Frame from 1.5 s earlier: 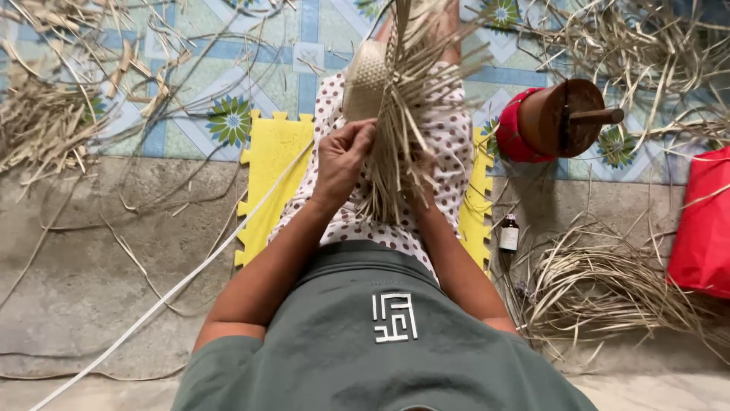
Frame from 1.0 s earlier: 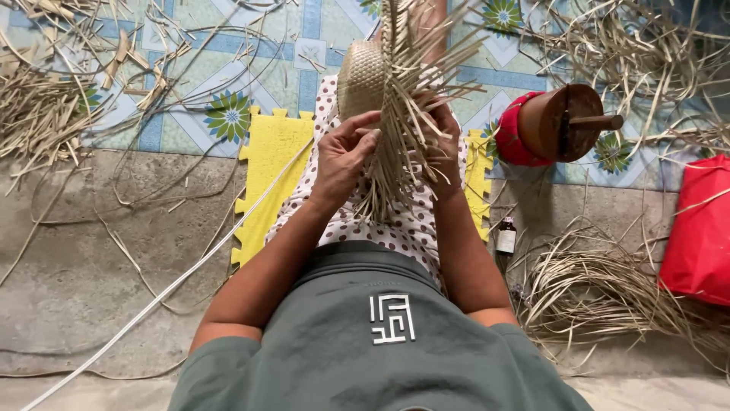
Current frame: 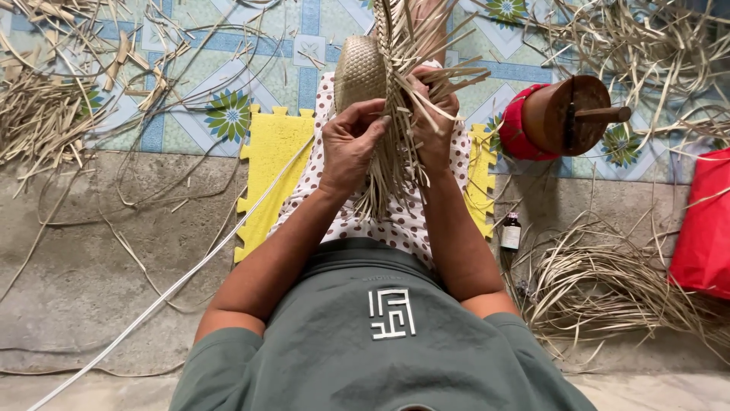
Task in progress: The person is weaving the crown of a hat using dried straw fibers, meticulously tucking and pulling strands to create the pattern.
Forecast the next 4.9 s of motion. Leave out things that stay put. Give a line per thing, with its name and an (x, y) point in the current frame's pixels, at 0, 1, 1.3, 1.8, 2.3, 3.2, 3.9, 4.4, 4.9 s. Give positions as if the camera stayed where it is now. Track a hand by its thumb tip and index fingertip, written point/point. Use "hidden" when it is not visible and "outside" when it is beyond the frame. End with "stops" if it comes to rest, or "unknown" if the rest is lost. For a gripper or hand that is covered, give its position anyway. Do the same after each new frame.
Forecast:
left hand: (386, 124)/(384, 103) (386, 127)/(381, 110) (387, 127)/(382, 112) (385, 138)/(382, 118) (391, 134)/(384, 115) (394, 131)/(387, 115) (357, 114)/(381, 121) (369, 121)/(380, 125) (389, 127)/(384, 123)
right hand: (412, 82)/(408, 77) (405, 103)/(408, 92) (400, 109)/(407, 94) (417, 96)/(416, 83) (400, 116)/(402, 109) (407, 109)/(412, 88) (397, 163)/(391, 150) (385, 150)/(388, 146) (387, 154)/(387, 156)

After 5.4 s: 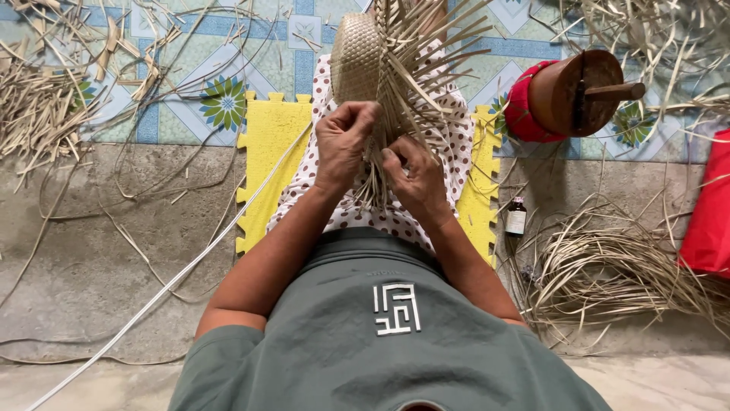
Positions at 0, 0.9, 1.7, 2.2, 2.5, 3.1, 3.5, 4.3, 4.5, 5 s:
left hand: (378, 107)/(377, 107) (390, 105)/(385, 101) (352, 88)/(381, 101) (377, 99)/(381, 101) (376, 100)/(381, 102) (358, 89)/(380, 103) (377, 95)/(380, 100) (392, 103)/(386, 104) (344, 84)/(375, 95) (331, 88)/(382, 98)
right hand: (387, 154)/(389, 165) (380, 142)/(382, 144) (398, 137)/(393, 134) (390, 130)/(392, 128) (395, 135)/(393, 134) (399, 132)/(394, 130) (391, 132)/(394, 130) (389, 158)/(391, 164) (395, 161)/(396, 167) (388, 126)/(395, 117)

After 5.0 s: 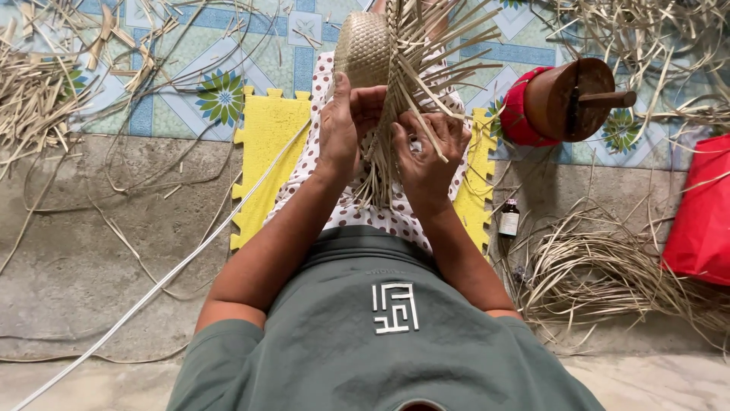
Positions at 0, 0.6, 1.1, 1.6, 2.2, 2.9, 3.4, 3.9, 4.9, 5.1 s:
partly woven straw hat: (387, 65) (383, 65) (397, 71) (379, 67) (387, 71) (369, 58) (375, 58) (373, 58) (380, 58) (374, 57)
left hand: (339, 84)/(388, 96) (391, 91)/(384, 87) (388, 118)/(393, 117) (363, 104)/(376, 112) (376, 114)/(382, 110) (360, 113)/(363, 101) (377, 105)/(374, 103) (360, 95)/(366, 93) (354, 92)/(371, 103) (351, 100)/(367, 110)
right hand: (394, 124)/(401, 116) (390, 136)/(388, 137) (374, 180)/(374, 178) (390, 181)/(396, 170) (434, 108)/(440, 84) (377, 121)/(376, 122) (369, 124)/(369, 129) (396, 93)/(416, 75) (417, 66)/(434, 45) (452, 119)/(466, 109)

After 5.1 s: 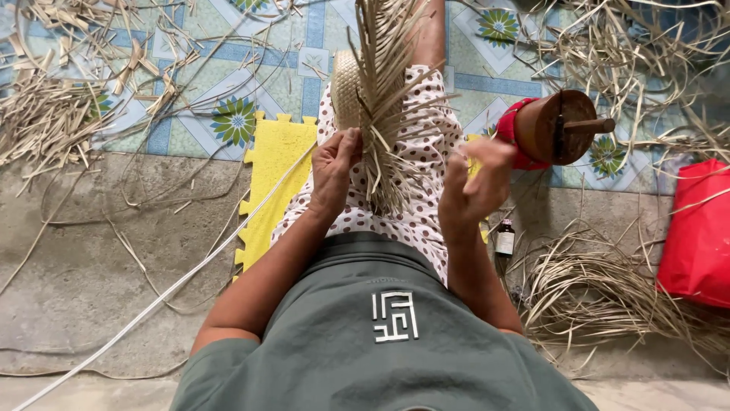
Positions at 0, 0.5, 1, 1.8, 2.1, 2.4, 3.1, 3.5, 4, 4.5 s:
left hand: (353, 131)/(368, 140) (375, 138)/(373, 134) (373, 132)/(373, 135) (369, 125)/(372, 132) (379, 133)/(377, 136) (373, 133)/(372, 136) (356, 122)/(365, 134) (375, 122)/(376, 127) (366, 132)/(377, 128) (350, 119)/(377, 126)
right hand: (445, 148)/(458, 140) (379, 157)/(375, 166) (381, 162)/(383, 169) (380, 152)/(381, 143) (377, 153)/(376, 147) (373, 155)/(372, 159) (380, 172)/(383, 176) (384, 176)/(381, 181) (388, 170)/(393, 174) (423, 172)/(420, 164)

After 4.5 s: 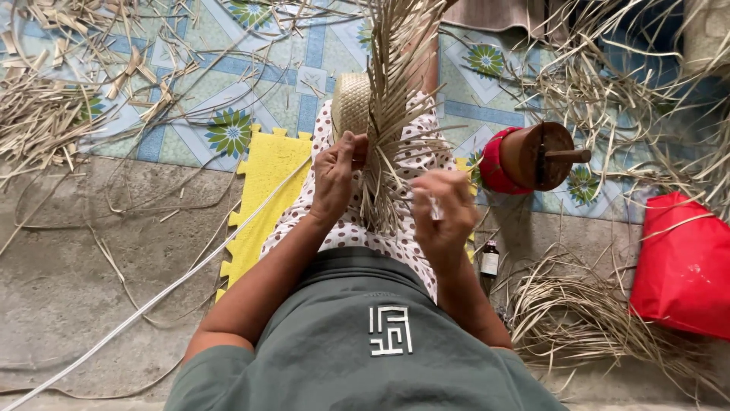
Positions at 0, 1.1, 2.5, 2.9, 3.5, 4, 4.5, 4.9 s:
left hand: (349, 133)/(374, 141) (376, 141)/(377, 144) (380, 131)/(384, 129) (377, 131)/(381, 131) (375, 146)/(374, 137) (374, 140)/(372, 138) (369, 134)/(373, 139) (377, 124)/(384, 125)
right hand: (418, 186)/(415, 179) (382, 177)/(383, 191) (394, 120)/(391, 118) (394, 115)/(394, 116) (437, 160)/(431, 159) (377, 165)/(380, 170) (381, 183)/(382, 192) (423, 157)/(427, 143)

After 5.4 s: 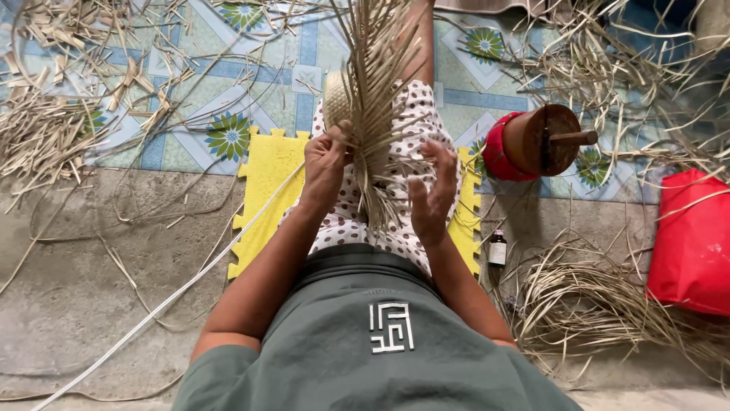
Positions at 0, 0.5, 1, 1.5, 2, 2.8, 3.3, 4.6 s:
left hand: (349, 124)/(360, 138) (364, 142)/(359, 130) (365, 139)/(362, 129) (373, 138)/(367, 127) (370, 132)/(370, 132) (342, 129)/(368, 134) (366, 138)/(373, 138) (367, 138)/(369, 144)
right hand: (408, 171)/(427, 138) (364, 129)/(366, 124) (372, 124)/(373, 118) (388, 110)/(388, 113) (384, 112)/(384, 108) (386, 172)/(387, 161) (394, 161)/(385, 155) (378, 183)/(381, 188)

